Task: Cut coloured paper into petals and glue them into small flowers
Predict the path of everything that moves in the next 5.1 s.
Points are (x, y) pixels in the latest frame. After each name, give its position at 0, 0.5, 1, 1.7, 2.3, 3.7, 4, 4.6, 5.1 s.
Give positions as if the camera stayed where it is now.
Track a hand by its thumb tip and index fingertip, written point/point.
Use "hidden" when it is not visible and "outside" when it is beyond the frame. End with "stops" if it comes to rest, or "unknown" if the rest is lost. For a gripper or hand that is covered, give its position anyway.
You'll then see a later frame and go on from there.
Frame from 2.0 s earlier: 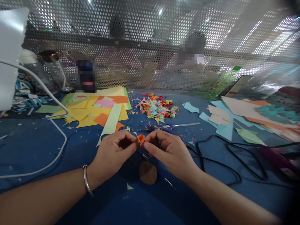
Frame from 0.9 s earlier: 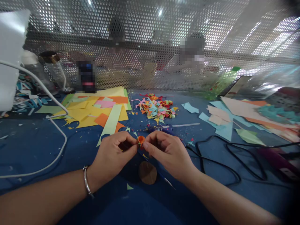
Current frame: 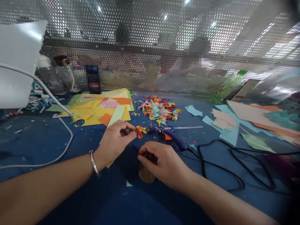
small orange paper flower: (140, 131) (161, 101) hidden hidden hidden hidden hidden hidden hidden
light green paper strip: (117, 115) (117, 115) (117, 115) (117, 115) (113, 119) (99, 108) (111, 113) (114, 118) (117, 114)
small brown round template: hidden hidden (109, 143) (109, 143) (109, 143) (116, 139) (127, 130) (126, 133) (127, 135)
left hand: (138, 132)/(137, 132) (160, 104)/(159, 105) (138, 118)/(140, 119) (113, 135)/(113, 132) (114, 132)/(110, 120) (106, 122)/(109, 115) (119, 131)/(122, 124) (124, 134)/(125, 128) (127, 139)/(125, 130)
right hand: (142, 157)/(141, 160) (142, 162)/(141, 166) (142, 164)/(143, 167) (141, 163)/(143, 169) (142, 162)/(145, 165) (117, 139)/(120, 143) (129, 131)/(131, 137) (130, 134)/(132, 132) (130, 136)/(133, 140)

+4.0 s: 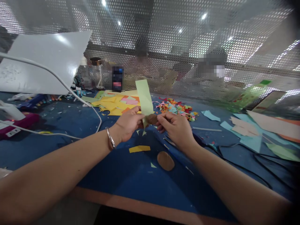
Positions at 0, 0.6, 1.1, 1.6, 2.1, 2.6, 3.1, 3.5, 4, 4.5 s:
light green paper strip: (144, 99) (147, 102) (150, 99) (143, 105) (144, 107) (152, 108) (156, 103) (153, 97) (154, 102) (160, 112)
small brown round template: (152, 119) (152, 121) (153, 122) (146, 116) (148, 119) (156, 126) (162, 126) stops
dark thread snips: (170, 142) (170, 142) (170, 142) (170, 142) (180, 143) (180, 135) (178, 138) (181, 136) (180, 132) (179, 129)
left hand: (148, 117)/(151, 111) (154, 118)/(154, 113) (158, 121)/(154, 115) (150, 117)/(148, 113) (154, 120)/(151, 116) (162, 127)/(158, 122) (168, 128)/(167, 122) (170, 127)/(167, 121) (168, 127)/(163, 121) (167, 129)/(160, 120)
right hand: (157, 116)/(157, 123) (158, 119)/(158, 120) (158, 121)/(159, 125) (180, 125)/(183, 129) (182, 147)/(184, 148) (178, 133)/(181, 138) (172, 127)/(172, 138) (174, 124)/(173, 138) (174, 125)/(177, 137) (174, 126)/(179, 139)

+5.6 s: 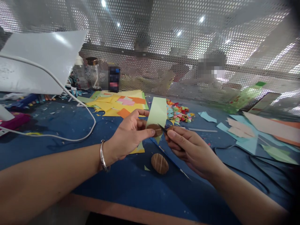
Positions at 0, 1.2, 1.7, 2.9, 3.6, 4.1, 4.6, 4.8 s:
light green paper strip: (157, 114) (189, 112) (178, 115) (184, 114) (179, 117) (174, 114) (178, 116) (180, 117)
small brown round template: (154, 131) (151, 133) (151, 134) (147, 131) (158, 133) (151, 127) (152, 128) (154, 130)
dark thread snips: (166, 132) (168, 133) (166, 135) (169, 138) (175, 129) (166, 129) stops
left hand: (161, 132)/(153, 116) (156, 135)/(152, 115) (156, 136)/(154, 115) (154, 134)/(150, 111) (166, 137)/(159, 132) (159, 126)/(155, 125) (161, 127)/(155, 125) (162, 131)/(159, 129)
right hand: (167, 131)/(172, 143) (164, 135)/(163, 144) (163, 136)/(164, 146) (158, 140)/(161, 142) (163, 133)/(164, 136) (168, 129)/(165, 141) stops

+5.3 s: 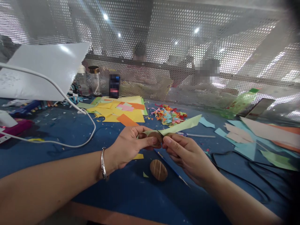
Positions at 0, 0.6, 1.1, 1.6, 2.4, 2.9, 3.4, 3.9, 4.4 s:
light green paper strip: (180, 126) (178, 129) (177, 173) stops
left hand: (161, 140)/(159, 137) (161, 140)/(154, 136) (160, 140)/(158, 139) (168, 152)/(162, 143) (161, 138)/(155, 138) (163, 142)/(158, 141) stops
right hand: (163, 137)/(163, 148) (163, 138)/(166, 151) (164, 135)/(168, 147) (159, 141)/(162, 145) (165, 136)/(163, 148) (165, 137)/(167, 152) (166, 138)/(171, 153) (165, 139)/(174, 155) (165, 140)/(175, 154)

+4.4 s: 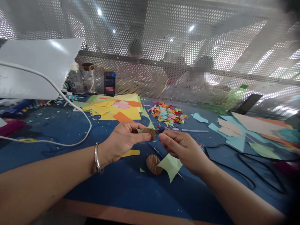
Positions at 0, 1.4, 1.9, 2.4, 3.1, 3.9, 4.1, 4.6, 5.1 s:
small brown round template: (149, 134) (149, 135) (150, 135) (149, 135) (148, 135) (148, 135) (148, 135) (147, 137) (149, 140)
left hand: (155, 138)/(153, 136) (156, 138)/(154, 140) (156, 139)/(155, 137) (154, 139)/(155, 138) (153, 140)/(155, 138) (151, 139)/(154, 139) (152, 139)/(154, 139) (152, 142)/(150, 144) (153, 146)/(150, 147)
right hand: (159, 135)/(169, 149) (159, 136)/(170, 150) (159, 136)/(170, 150) (158, 136)/(170, 150) (158, 136)/(169, 149) (158, 136)/(170, 149) (157, 135)/(169, 149) (158, 133)/(165, 145) (152, 140)/(158, 145)

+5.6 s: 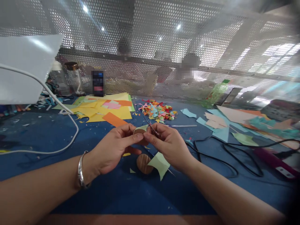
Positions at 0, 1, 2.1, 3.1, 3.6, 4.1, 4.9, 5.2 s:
small brown round template: (140, 136) (134, 131) (137, 134) stops
dark thread snips: (154, 131) (146, 130) stops
left hand: (147, 135)/(140, 137) (140, 130)/(140, 131) (141, 134)/(142, 137) (142, 135)/(141, 137) (142, 135)/(140, 135) (141, 135)/(139, 138) (143, 137)/(141, 139) (143, 139)/(142, 140)
right hand: (142, 134)/(148, 138) (146, 131)/(149, 143) (146, 134)/(154, 147) (146, 134)/(156, 148) stops

